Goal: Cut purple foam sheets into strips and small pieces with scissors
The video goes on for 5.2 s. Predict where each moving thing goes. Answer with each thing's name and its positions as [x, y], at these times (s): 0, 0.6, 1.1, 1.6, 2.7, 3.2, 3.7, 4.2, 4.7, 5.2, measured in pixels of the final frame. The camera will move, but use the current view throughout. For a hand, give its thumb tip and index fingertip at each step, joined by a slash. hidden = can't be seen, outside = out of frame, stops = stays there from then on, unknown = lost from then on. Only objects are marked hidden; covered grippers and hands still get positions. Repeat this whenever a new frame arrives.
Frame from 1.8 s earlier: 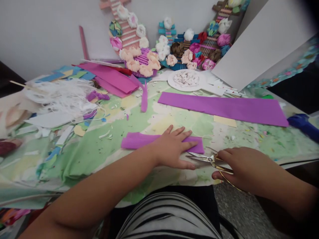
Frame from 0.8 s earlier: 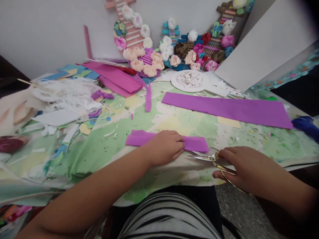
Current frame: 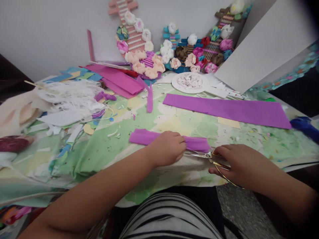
short purple foam strip: [169, 141] [170, 139] [171, 140] [172, 139] [178, 136] stops
left hand: [184, 150]/[182, 149] [185, 149]/[185, 149] [185, 152]/[185, 152] [186, 152]/[186, 151] [183, 158]/[192, 146] [183, 159]/[193, 146] [183, 160]/[193, 147] [183, 159]/[193, 147] [184, 159]/[193, 146] [183, 154]/[191, 141]
right hand: [212, 168]/[217, 161] [211, 169]/[215, 161] [208, 169]/[212, 161] [208, 169]/[213, 161] [212, 169]/[218, 165] [212, 171]/[217, 164] [207, 167]/[214, 162] [210, 166]/[215, 163] [207, 168]/[218, 166] [206, 166]/[219, 162]

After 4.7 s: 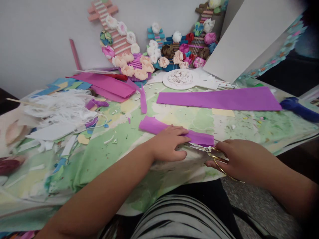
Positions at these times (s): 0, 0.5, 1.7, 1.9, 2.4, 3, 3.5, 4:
gold-handled scissors: [209, 150] [207, 148] [200, 146] [199, 145] stops
left hand: [185, 155]/[192, 140] [183, 150]/[189, 136] [181, 148]/[188, 139] [182, 148]/[189, 140] [176, 140]/[181, 137] [176, 141]/[182, 137] [176, 143]/[182, 138] [177, 140]/[184, 135]
right hand: [209, 160]/[219, 157] [207, 158]/[219, 152] [201, 153]/[209, 152] [199, 153]/[210, 153] [199, 153]/[209, 152] [202, 152]/[206, 151] [200, 158]/[206, 150] [200, 156]/[206, 151]

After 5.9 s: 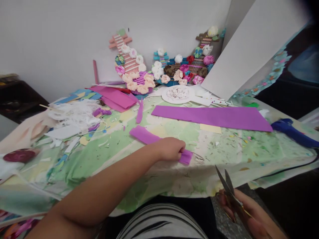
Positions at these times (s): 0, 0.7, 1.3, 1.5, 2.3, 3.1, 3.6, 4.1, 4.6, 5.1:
gold-handled scissors: [231, 196] [218, 188] [174, 187] [169, 186] [148, 180] [136, 187] [135, 194] [136, 189] [135, 189] [133, 188]
short purple foam strip: [160, 143] [159, 144] [155, 155] [155, 154] [141, 157] [122, 171] [116, 176] [111, 177] [120, 169] [113, 176]
left hand: [179, 156]/[180, 156] [178, 158]/[177, 158] [138, 167]/[143, 176] [147, 157]/[140, 155] [139, 161]/[140, 161] [120, 171]/[119, 175] [116, 177]/[119, 176] [105, 177]/[112, 176] [75, 170]/[48, 159] [115, 167]/[114, 173]
right hand: [252, 217]/[221, 204] [228, 205]/[209, 201] [175, 190]/[180, 209] [168, 187]/[172, 205] [144, 179]/[150, 198] [129, 192]/[139, 202] [129, 203]/[140, 207] [132, 200]/[143, 198] [132, 200]/[144, 195] [130, 199]/[142, 194]

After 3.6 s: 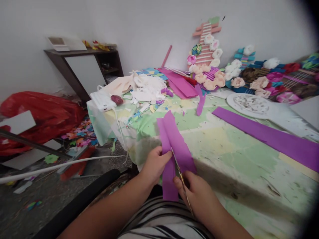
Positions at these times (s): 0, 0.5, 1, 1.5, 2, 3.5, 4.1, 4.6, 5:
gold-handled scissors: [180, 174] [180, 170] [179, 169] [178, 168] [181, 172] [195, 155] [237, 129] [237, 116] [228, 119]
short purple foam strip: [172, 149] [172, 148] [171, 146] [176, 149] [173, 144] [172, 145] [215, 124] [220, 108] [214, 112]
left hand: [175, 151]/[173, 151] [169, 145]/[171, 148] [158, 127]/[144, 110] [178, 142]/[180, 147] [164, 147]/[171, 147] [181, 147]/[178, 144] [227, 119]/[221, 118] [228, 99]/[223, 102] [221, 107]/[217, 110]
right hand: [176, 178]/[181, 187] [177, 177]/[184, 182] [176, 177]/[184, 180] [175, 175]/[183, 178] [179, 170]/[183, 167] [199, 168]/[202, 159] [246, 146]/[239, 136] [241, 126]/[236, 123] [233, 127]/[230, 125]

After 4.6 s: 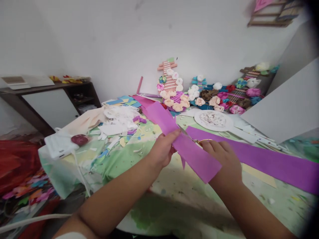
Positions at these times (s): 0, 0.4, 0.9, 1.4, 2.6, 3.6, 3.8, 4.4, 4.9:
gold-handled scissors: [196, 141] [193, 143] [193, 146] [193, 146] [192, 150] [191, 147] [190, 145] [186, 143] [183, 141]
short purple foam strip: [178, 137] [178, 140] [179, 143] [181, 148] [183, 152] stops
left hand: [182, 130]/[181, 130] [182, 135]/[180, 136] [182, 138]/[181, 139] [185, 142]/[183, 142] [189, 148]/[188, 150] [188, 151]/[188, 152] [189, 151]/[189, 152] [188, 148]/[187, 150] [187, 147]/[187, 149]
right hand: [200, 151]/[197, 147] [198, 150]/[196, 148] [196, 154]/[195, 151] [198, 153]/[198, 153] [198, 157]/[198, 160] [194, 153]/[197, 157] [194, 152]/[196, 156] [189, 150]/[192, 153] [186, 150]/[190, 152]

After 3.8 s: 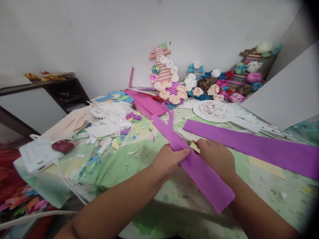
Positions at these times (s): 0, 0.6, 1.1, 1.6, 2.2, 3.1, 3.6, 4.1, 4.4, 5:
gold-handled scissors: [192, 142] [188, 140] [183, 137] [180, 136] [187, 130] [215, 124] [214, 124] [210, 125] [206, 126] [217, 124]
short purple foam strip: [186, 154] [184, 153] [184, 154] [183, 152] [188, 164] [184, 151] [187, 152] [173, 141] [168, 126] [153, 112]
cut purple foam strip: hidden hidden hidden hidden hidden [204, 133] [211, 159] [207, 160] [207, 159] [215, 170]
left hand: [192, 149]/[191, 150] [191, 147]/[190, 149] [189, 146]/[189, 147] [188, 146]/[188, 148] [196, 159]/[195, 155] [182, 135]/[185, 148] [183, 139]/[181, 144] [165, 127]/[166, 128] [159, 111]/[160, 111] [150, 107]/[154, 107]
right hand: [197, 149]/[200, 154] [191, 148]/[195, 150] [188, 148]/[192, 150] [186, 146]/[188, 147] [184, 133]/[187, 140] [195, 129]/[201, 132] [198, 128]/[205, 130] [197, 130]/[203, 132] [195, 133]/[201, 134] [204, 125]/[211, 132]

